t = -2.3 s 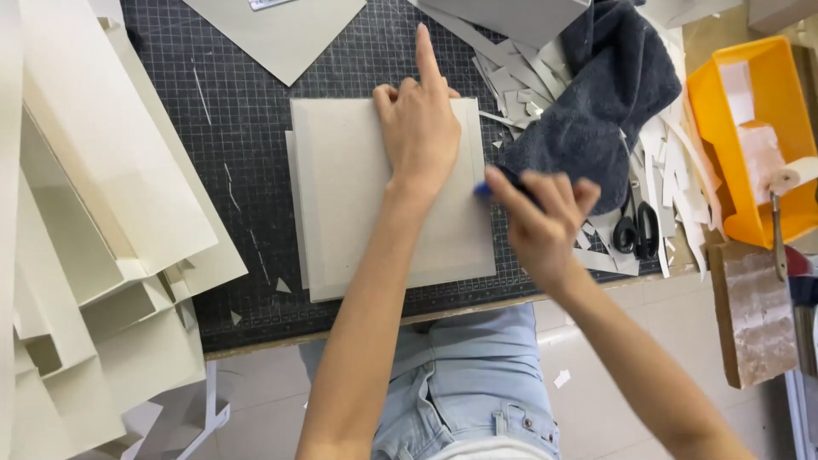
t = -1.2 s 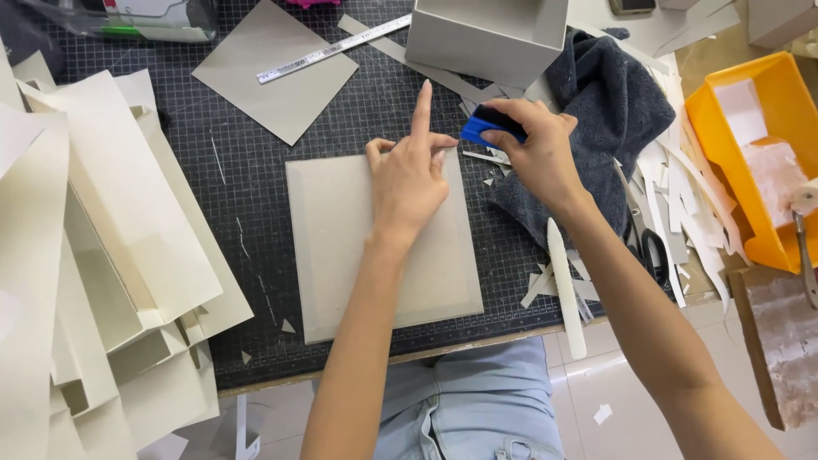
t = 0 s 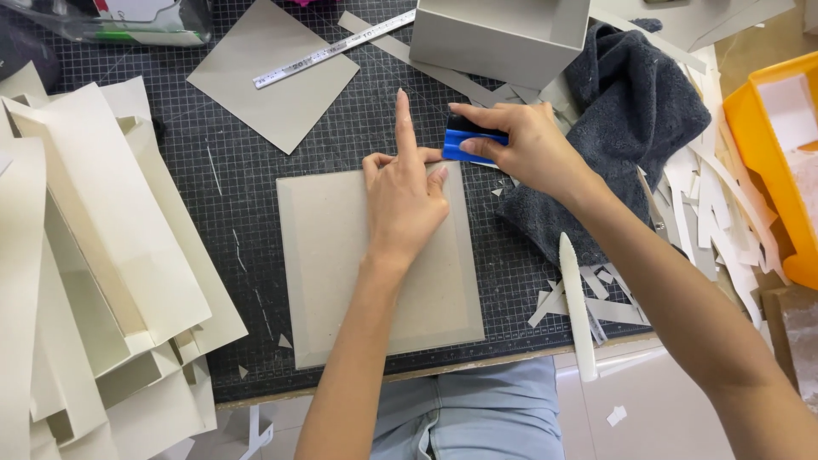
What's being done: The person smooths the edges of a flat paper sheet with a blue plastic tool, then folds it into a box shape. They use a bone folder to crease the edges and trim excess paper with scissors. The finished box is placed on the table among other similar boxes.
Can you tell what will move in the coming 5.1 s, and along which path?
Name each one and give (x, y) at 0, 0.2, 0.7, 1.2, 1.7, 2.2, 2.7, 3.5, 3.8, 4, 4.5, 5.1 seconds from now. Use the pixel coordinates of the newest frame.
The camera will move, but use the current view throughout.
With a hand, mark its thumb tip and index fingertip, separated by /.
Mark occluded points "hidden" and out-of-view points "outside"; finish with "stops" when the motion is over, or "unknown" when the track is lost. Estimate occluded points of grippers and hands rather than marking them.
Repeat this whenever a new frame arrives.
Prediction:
blue plastic squeegee: (473, 142) (464, 142) (427, 150) (469, 134) (468, 141) (467, 143) (464, 144) (457, 144) (467, 144) stops
left hand: (441, 175)/(402, 96) (441, 175)/(400, 95) (423, 174)/(364, 88) (445, 180)/(382, 93) stops
right hand: (461, 147)/(453, 107) (454, 149)/(447, 113) (427, 144)/(413, 124) (459, 139)/(447, 101) (459, 146)/(449, 106) (454, 144)/(444, 111) (454, 150)/(443, 122) (449, 152)/(438, 116) (454, 148)/(440, 114) stops

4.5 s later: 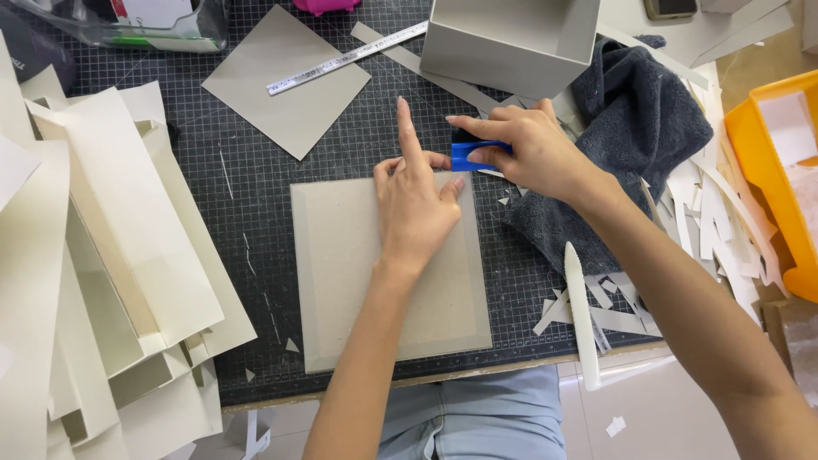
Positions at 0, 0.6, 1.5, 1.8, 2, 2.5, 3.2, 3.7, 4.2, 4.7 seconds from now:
blue plastic squeegee: (477, 152) (475, 151) (470, 153) (452, 158) (425, 160) (484, 169) (471, 171) (490, 155) (485, 197) (494, 175)
left hand: (459, 186)/(401, 103) (458, 185)/(402, 103) (458, 188)/(404, 106) (456, 191)/(399, 105) (436, 185)/(364, 99) (437, 201)/(419, 109) (434, 198)/(423, 111) (439, 200)/(408, 106) (442, 196)/(418, 108) (439, 168)/(400, 108)
right hand: (469, 158)/(455, 121) (469, 154)/(452, 119) (468, 161)/(458, 122) (451, 163)/(439, 128) (420, 168)/(411, 130) (478, 173)/(483, 152) (472, 166)/(476, 158) (487, 155)/(494, 146) (486, 200)/(472, 199) (509, 179)/(501, 135)

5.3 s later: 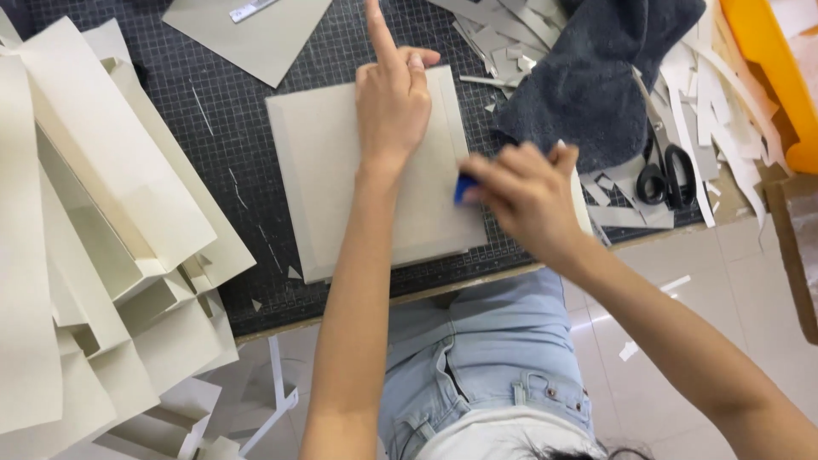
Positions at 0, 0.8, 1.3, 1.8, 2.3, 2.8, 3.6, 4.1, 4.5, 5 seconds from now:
blue plastic squeegee: (468, 188) (521, 196) (516, 193) (550, 222) (492, 244) (573, 206) (511, 186) (510, 189) (506, 187) (499, 163)
right hand: (460, 188)/(461, 169) (505, 201)/(526, 176) (500, 197)/(520, 167) (560, 223)/(542, 224) (494, 232)/(486, 245) (570, 209)/(579, 201) (493, 194)/(507, 161) (492, 201)/(511, 162) (489, 197)/(509, 157) (480, 170)/(506, 130)

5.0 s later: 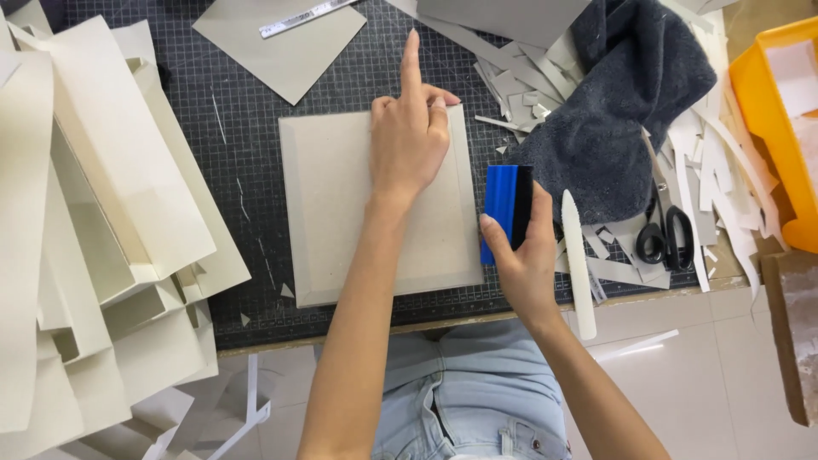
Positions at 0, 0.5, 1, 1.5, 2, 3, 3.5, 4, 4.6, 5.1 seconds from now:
blue plastic squeegee: (506, 211) (497, 130) (487, 67) (484, 44) (454, 40) (413, 66) (505, 7) (478, 138) (472, 267) (481, 169)
large gray cardboard box: (381, 204) (382, 204) (381, 204) (380, 202) (384, 203) (387, 190) (379, 213) (389, 212) (385, 224) (390, 215)
left hand: (436, 102)/(413, 34) (439, 109)/(421, 30) (437, 105)/(417, 31) (436, 104)/(424, 27) (435, 99)/(424, 31) (361, 73)/(347, 47) (367, 73)/(337, 46) (370, 66)/(361, 31) (398, 77)/(406, 55) (427, 88)/(433, 77)
right hand: (487, 217)/(516, 180) (478, 138)/(509, 98) (466, 75)/(500, 32) (460, 56)/(495, 15) (439, 66)/(450, 10) (416, 101)/(378, 72) (517, 15)/outside (492, 144)/(483, 136) (475, 263)/(449, 234) (492, 170)/(471, 137)

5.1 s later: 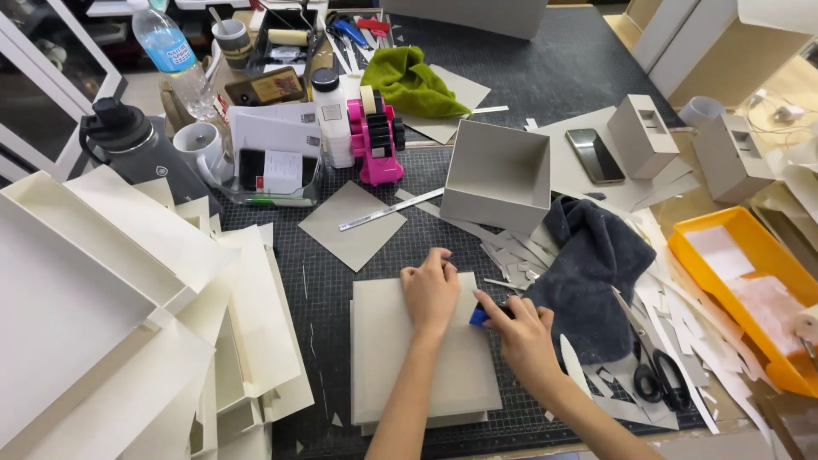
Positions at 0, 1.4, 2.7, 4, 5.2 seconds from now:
blue plastic squeegee: (486, 314) (470, 270) (513, 298) stops
large gray cardboard box: (423, 350) (424, 351) (415, 349) (411, 362) hidden
left hand: (447, 263)/(451, 257) (449, 271)/(438, 242) (331, 382)/(323, 374) (441, 421)/(457, 388) unknown
right hand: (496, 317)/(478, 293) (497, 269)/(467, 250) (492, 382)/(485, 358) (502, 357)/(498, 335) (804, 281)/(811, 290)

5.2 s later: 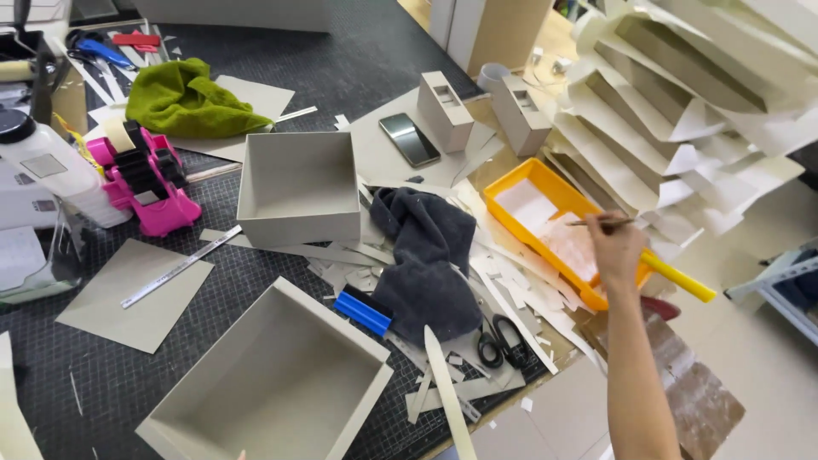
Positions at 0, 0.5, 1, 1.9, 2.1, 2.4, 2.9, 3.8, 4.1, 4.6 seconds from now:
wooden-handled glue brush: (605, 222) (598, 228) (604, 246) outside outside (412, 426) (440, 351) (405, 442) outside outside
right hand: (581, 217)/(588, 223) (581, 223)/(582, 227) (590, 246)/(591, 259) outside outside (368, 418)/(375, 424) (402, 347)/(404, 355) (360, 442)/(361, 449) outside outside

